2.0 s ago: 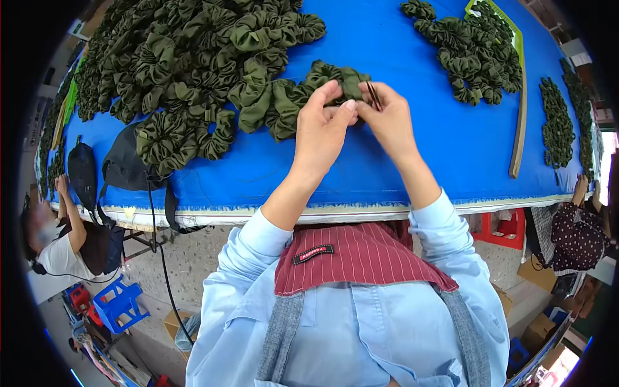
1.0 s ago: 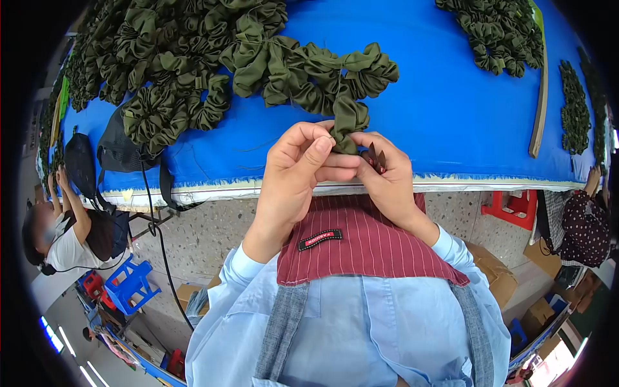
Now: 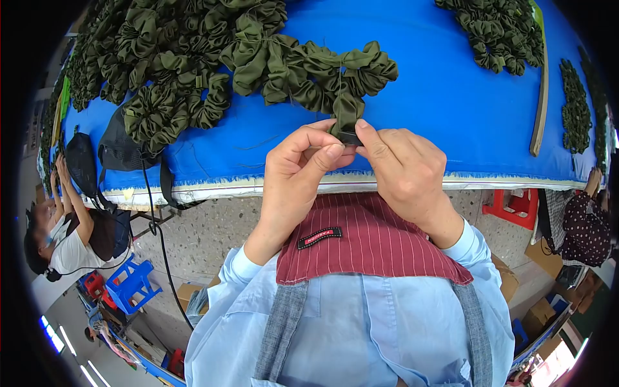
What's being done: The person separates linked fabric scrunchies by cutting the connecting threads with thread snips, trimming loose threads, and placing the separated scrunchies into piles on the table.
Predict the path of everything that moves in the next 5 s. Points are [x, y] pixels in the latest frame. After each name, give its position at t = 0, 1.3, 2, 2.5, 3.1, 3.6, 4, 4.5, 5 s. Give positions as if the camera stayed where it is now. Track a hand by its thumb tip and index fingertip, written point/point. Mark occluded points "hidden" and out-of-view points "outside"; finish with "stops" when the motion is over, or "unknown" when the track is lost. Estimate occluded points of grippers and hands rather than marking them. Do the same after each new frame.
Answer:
thread snips: [352, 139] hidden [334, 149] [333, 150] [393, 149] [418, 159] hidden hidden hidden
olive green scrunchie: [346, 116] [305, 166] [284, 174] [285, 173] [320, 149] [302, 183] [313, 184] outside outside
olive green scrunchie: [368, 68] [368, 68] [368, 68] [368, 68] [368, 68] [368, 68] [368, 68] [368, 68] [341, 115]
left hand: [338, 148]/[339, 145] [320, 159]/[316, 154] [310, 166]/[309, 160] [311, 167]/[309, 160] [306, 161]/[299, 129] [206, 167]/[223, 150] [260, 175]/[264, 138] [369, 107]/[362, 74] [321, 91]/[309, 72]
right hand: [369, 146]/[364, 126] [359, 144]/[350, 134] [342, 156]/[342, 146] [341, 155]/[341, 148] [331, 173]/[337, 140] [377, 176]/[375, 154] [365, 180]/[363, 165] [431, 23]/[436, 4] [356, 132]/[355, 123]

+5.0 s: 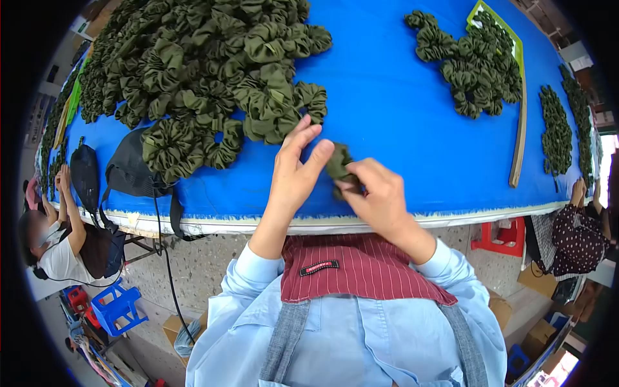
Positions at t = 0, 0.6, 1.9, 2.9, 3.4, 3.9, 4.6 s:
thread snips: hidden [358, 171] [314, 187] [313, 187] [352, 167] [341, 165] [337, 163]
olive green scrunchie: [341, 168] [312, 191] [293, 186] [294, 187] [324, 172] stops
left hand: [323, 145]/[314, 128] [312, 182]/[306, 159] [284, 184]/[279, 182] [286, 182]/[284, 180] [324, 171]/[321, 169] [325, 170]/[323, 169] [329, 174]/[329, 174]
right hand: [352, 181]/[352, 174] [336, 180]/[333, 176] [316, 199]/[316, 174] [320, 193]/[312, 183] [351, 175]/[348, 158] [358, 169]/[352, 153] [355, 164]/[355, 159]

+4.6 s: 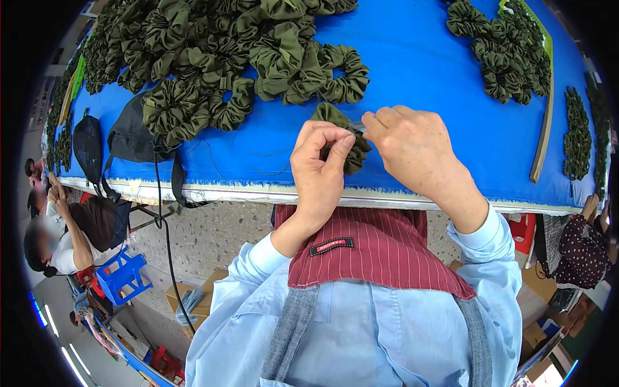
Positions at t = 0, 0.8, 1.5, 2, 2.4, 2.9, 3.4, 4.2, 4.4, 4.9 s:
thread snips: [359, 129] [366, 127] [352, 166] [320, 127] [307, 129] [360, 104] [370, 157] [353, 161] [349, 159] [402, 137]
olive green scrunchie: [341, 135] [337, 132] [308, 159] [302, 164] [296, 165] [296, 171] [330, 170] [308, 148] [310, 150] [344, 150]
left hand: [350, 140]/[350, 140] [355, 144]/[354, 141] [277, 208]/[268, 183] [301, 164]/[301, 143] [294, 165]/[295, 146] [292, 169]/[295, 148] [334, 178]/[330, 159] [321, 171]/[324, 171] [325, 170]/[327, 172] [290, 148]/[288, 118]
right hand: [380, 131]/[380, 126] [385, 129]/[382, 119] [330, 179]/[334, 169] [331, 140]/[327, 130] [319, 132]/[319, 132] [341, 127]/[331, 116] [340, 171]/[340, 158] [354, 175]/[358, 148] [357, 170]/[359, 148] [348, 166]/[360, 132]

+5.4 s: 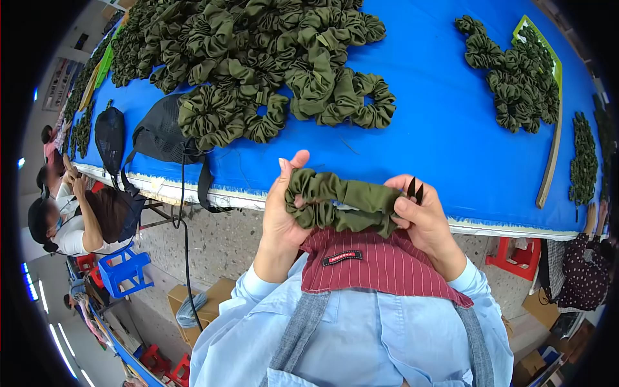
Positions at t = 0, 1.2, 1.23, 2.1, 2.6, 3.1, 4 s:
thread snips: [414, 193] hidden hidden [552, 142] [437, 165] [395, 166] [415, 152]
olive green scrunchie: [342, 202] [373, 207] [371, 206] hidden hidden hidden hidden
olive green scrunchie: [313, 82] [313, 82] [313, 82] [310, 81] [371, 162] [375, 151] [385, 148]
left hand: [281, 159]/[305, 151] [364, 179]/[364, 153] [363, 177]/[362, 152] [311, 84]/[312, 74] [353, 175]/[355, 170] [356, 169]/[359, 164] [367, 180]/[370, 176]
right hand: [391, 208]/[383, 188] [367, 200]/[378, 169] [364, 204]/[372, 172] [539, 124]/[540, 120] [418, 168]/[414, 153] [396, 185]/[398, 157] [402, 165]/[411, 144]

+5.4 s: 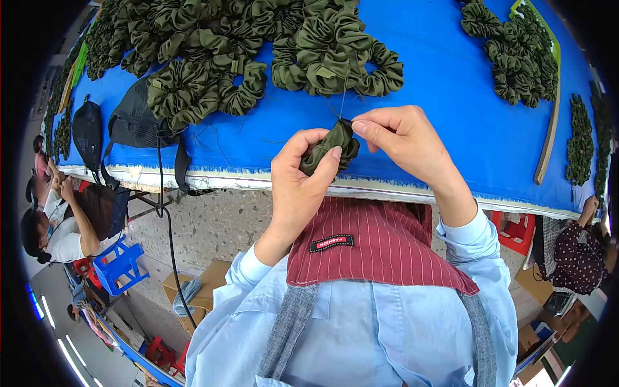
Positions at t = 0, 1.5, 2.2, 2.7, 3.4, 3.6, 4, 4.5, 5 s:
thread snips: [347, 123] hidden [570, 130] hidden hidden hidden [358, 119] [338, 118] [340, 120]
olive green scrunchie: [331, 150] [387, 179] [561, 77] hidden hidden hidden hidden hidden hidden
olive green scrunchie: [333, 53] [333, 53] [334, 35] [339, 152] [332, 129] [333, 127] [334, 124] stops
left hand: [333, 154]/[330, 138] [358, 152]/[355, 108] [378, 67]/[376, 46] [333, 158]/[333, 128] [326, 119]/[323, 106] [324, 114]/[321, 106] [313, 113]/[315, 113] [315, 114]/[319, 113] [316, 115]/[322, 115]
right hand: [361, 128]/[357, 131] [376, 190]/[372, 158] [557, 106]/[552, 100] [388, 137]/[384, 126] [348, 158]/[342, 148] [351, 153]/[348, 147] [355, 136]/[356, 120] [346, 133]/[349, 109] [348, 132]/[350, 112]

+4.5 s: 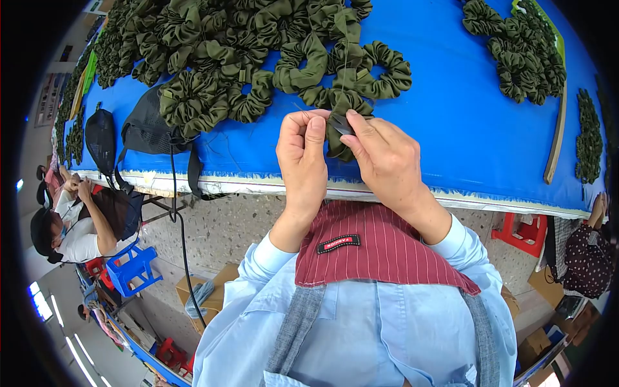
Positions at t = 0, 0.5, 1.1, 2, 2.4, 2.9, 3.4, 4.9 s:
thread snips: [341, 124] [343, 126] [360, 128] [378, 120] [396, 133] [386, 137] [394, 131] [365, 125]
olive green scrunchie: [345, 128] [346, 129] [339, 130] [368, 133] [366, 129] [347, 139] [347, 135] [346, 144]
left hand: [319, 120]/[323, 119] [320, 121]/[326, 121] [320, 123]/[319, 122] [362, 125]/[360, 127] [358, 128]/[354, 129] [216, 190]/[211, 188] [351, 133]/[339, 114] [335, 131]/[330, 116]
right hand: [350, 138]/[352, 114] [352, 137]/[353, 118] [361, 145]/[362, 126] [396, 133]/[395, 110] [371, 144]/[374, 133] [366, 143]/[363, 146] [371, 136]/[365, 136] [363, 142]/[365, 117]

